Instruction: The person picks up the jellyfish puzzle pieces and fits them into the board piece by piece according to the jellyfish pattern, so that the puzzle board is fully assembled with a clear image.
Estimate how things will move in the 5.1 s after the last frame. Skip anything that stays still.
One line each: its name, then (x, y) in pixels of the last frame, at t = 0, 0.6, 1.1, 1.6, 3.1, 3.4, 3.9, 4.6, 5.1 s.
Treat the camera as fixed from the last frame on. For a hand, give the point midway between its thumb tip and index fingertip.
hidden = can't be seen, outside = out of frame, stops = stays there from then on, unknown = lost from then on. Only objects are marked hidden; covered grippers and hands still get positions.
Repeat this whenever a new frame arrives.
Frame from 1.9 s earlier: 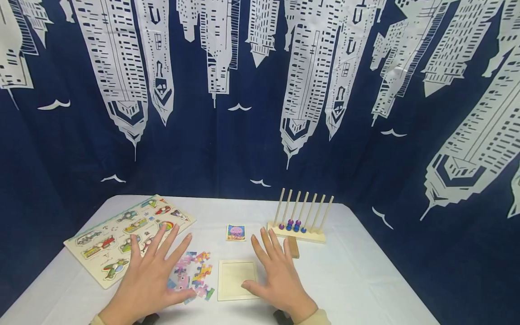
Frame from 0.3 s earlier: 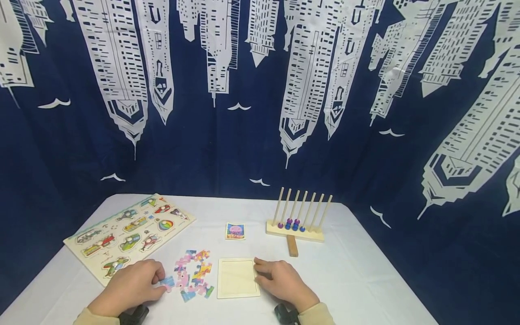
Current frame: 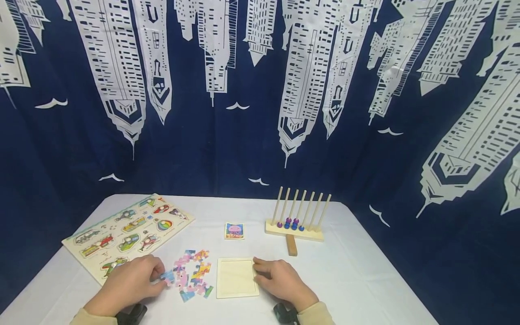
blue and pink corner jigsaw piece: (168, 277) (217, 277) (243, 271) (247, 266) stops
left hand: (170, 281) (219, 280) (244, 272) (249, 269) (180, 256) (185, 274) (187, 280) stops

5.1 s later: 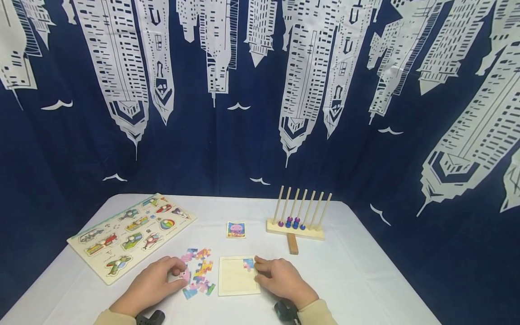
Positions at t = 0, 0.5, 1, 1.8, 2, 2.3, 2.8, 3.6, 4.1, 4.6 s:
pink jellyfish face jigsaw piece: (185, 275) (183, 273) (183, 275) (215, 265) (228, 262) (236, 263) (238, 262) (240, 263) (243, 264) (244, 264)
left hand: (192, 277) (193, 273) (189, 268) (218, 261) (229, 260) (237, 260) (239, 259) (242, 261) (247, 265) (248, 262)

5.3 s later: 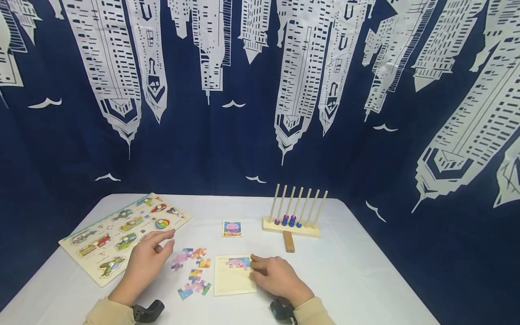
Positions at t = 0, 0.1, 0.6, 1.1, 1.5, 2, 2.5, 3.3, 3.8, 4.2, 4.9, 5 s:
left hand: (180, 235) (177, 237) (173, 249) (181, 259) (180, 258) (181, 260) (182, 261) (183, 262) (183, 263) (178, 257) (192, 291) (192, 286)

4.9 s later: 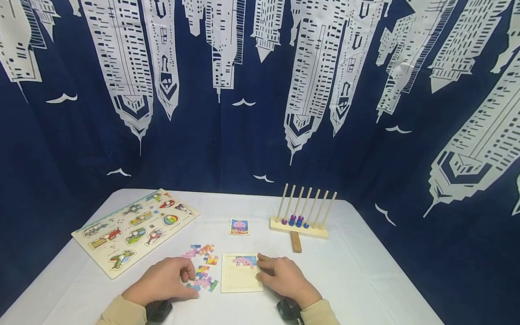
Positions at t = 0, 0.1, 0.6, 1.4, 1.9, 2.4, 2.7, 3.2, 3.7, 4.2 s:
blue and pink corner jigsaw piece: (193, 287) (194, 283) (191, 272) (194, 271) (192, 266) (216, 263) (229, 262) (232, 262) stops
left hand: (200, 287) (200, 283) (200, 273) (196, 273) (195, 267) (218, 263) (231, 262) (235, 263) (238, 265) (240, 265)

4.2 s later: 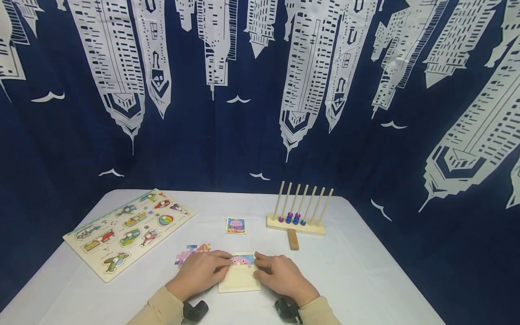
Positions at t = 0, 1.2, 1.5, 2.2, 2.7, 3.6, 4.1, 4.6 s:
left hand: (237, 265) (235, 263) (235, 266) (202, 239) (199, 245) (190, 239) (194, 244) (188, 244)

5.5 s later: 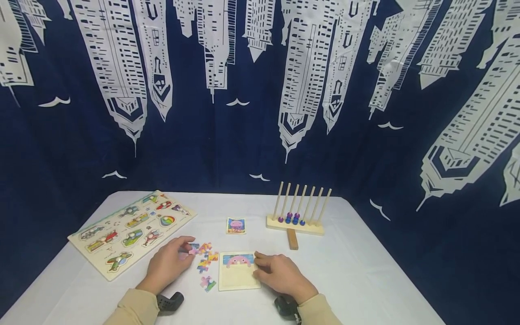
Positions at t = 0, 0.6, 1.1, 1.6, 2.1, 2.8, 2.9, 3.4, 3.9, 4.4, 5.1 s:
pink and dark blue edge jigsaw piece: (193, 248) (192, 251) (192, 251) (194, 250) (194, 249) (191, 249) (191, 249) (194, 246) (204, 247) (239, 267) (250, 269)
left hand: (199, 248) (200, 251) (197, 252) (198, 251) (196, 248) (191, 243) (190, 242) (193, 242) (206, 245) (241, 265) (254, 265)

